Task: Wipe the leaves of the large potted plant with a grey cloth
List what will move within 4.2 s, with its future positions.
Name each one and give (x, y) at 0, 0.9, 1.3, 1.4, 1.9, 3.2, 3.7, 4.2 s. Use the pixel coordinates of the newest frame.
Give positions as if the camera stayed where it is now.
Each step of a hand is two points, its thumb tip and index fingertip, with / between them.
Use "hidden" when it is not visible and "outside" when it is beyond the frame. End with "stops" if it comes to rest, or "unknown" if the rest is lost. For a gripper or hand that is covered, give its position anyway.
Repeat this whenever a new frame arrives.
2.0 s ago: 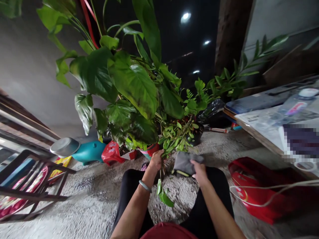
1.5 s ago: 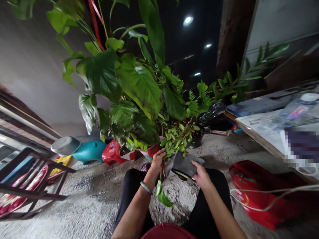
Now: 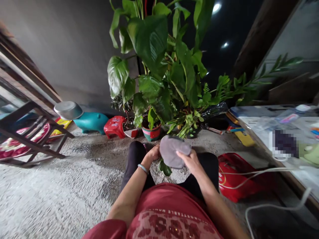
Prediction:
grey cloth: (174, 151) (197, 130) (194, 141) (197, 127) (205, 122) hidden (168, 92) (169, 101)
trailing leafy vine: (164, 167) (166, 161) (163, 162) (164, 163) (160, 155) (157, 160) (163, 153) (163, 153)
left hand: (167, 144)/(169, 146) (171, 148)/(171, 146) (168, 149)/(168, 148) (168, 151)/(169, 149) (163, 142)/(164, 142) (163, 147)/(163, 146) (162, 120)/(163, 114) unknown
right hand: (178, 150)/(179, 147) (194, 137)/(196, 135) (195, 140)/(197, 139) (195, 133)/(198, 132) (202, 126)/(209, 124) unknown

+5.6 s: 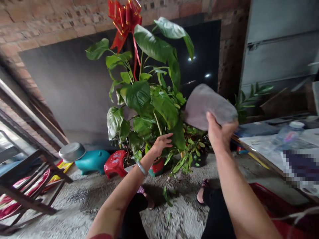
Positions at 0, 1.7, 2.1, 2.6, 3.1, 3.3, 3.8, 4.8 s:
grey cloth: (208, 108) (201, 169) (190, 108) (168, 116) (188, 119) (199, 155) (175, 188) (156, 135)
left hand: (172, 141)/(172, 135) (157, 135)/(152, 125) (166, 115)/(163, 115) (163, 126)/(159, 129) (163, 129)/(157, 135) (154, 138)/(153, 140) (167, 200)/(168, 166) (150, 145)/(145, 134)
right hand: (203, 116)/(210, 112) (205, 169)/(210, 171) (194, 117)/(200, 111) (178, 125)/(179, 115) (192, 121)/(195, 117) (199, 149)/(202, 150) (172, 174)/(170, 164) unknown

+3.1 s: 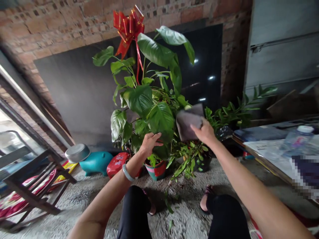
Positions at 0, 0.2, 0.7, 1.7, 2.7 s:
grey cloth: (190, 123) (201, 159) (175, 192) (157, 138) (147, 188)
left hand: (164, 132)/(158, 138) (156, 141)/(154, 143) (166, 204)/(169, 170) (151, 148)/(146, 137) (146, 191)/(150, 176)
right hand: (193, 125)/(196, 120) (201, 153)/(205, 154) (172, 178)/(170, 167) unknown

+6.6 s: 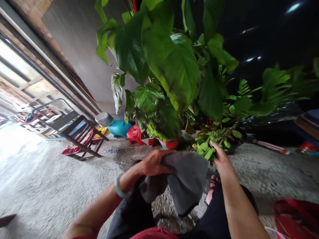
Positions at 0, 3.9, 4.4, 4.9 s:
grey cloth: (179, 179) (171, 139) (147, 145) (140, 144)
left hand: (175, 175)/(180, 156) (156, 135)/(161, 118) (137, 138)/(145, 124) (129, 137)/(135, 122)

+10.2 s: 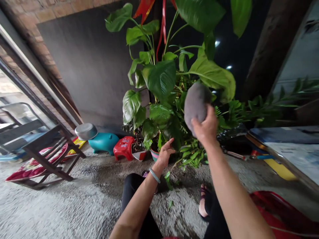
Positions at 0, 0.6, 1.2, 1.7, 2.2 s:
grey cloth: (196, 108) (178, 153) (154, 118) (147, 114) (160, 146)
left hand: (175, 152)/(174, 139) (137, 138)/(139, 140) (143, 131)/(143, 131) (144, 133)/(143, 134) (121, 118)/(125, 120)
right hand: (192, 124)/(199, 110) (180, 150)/(183, 138) (155, 122)/(158, 109) (151, 124)/(152, 111) (162, 144)/(163, 133)

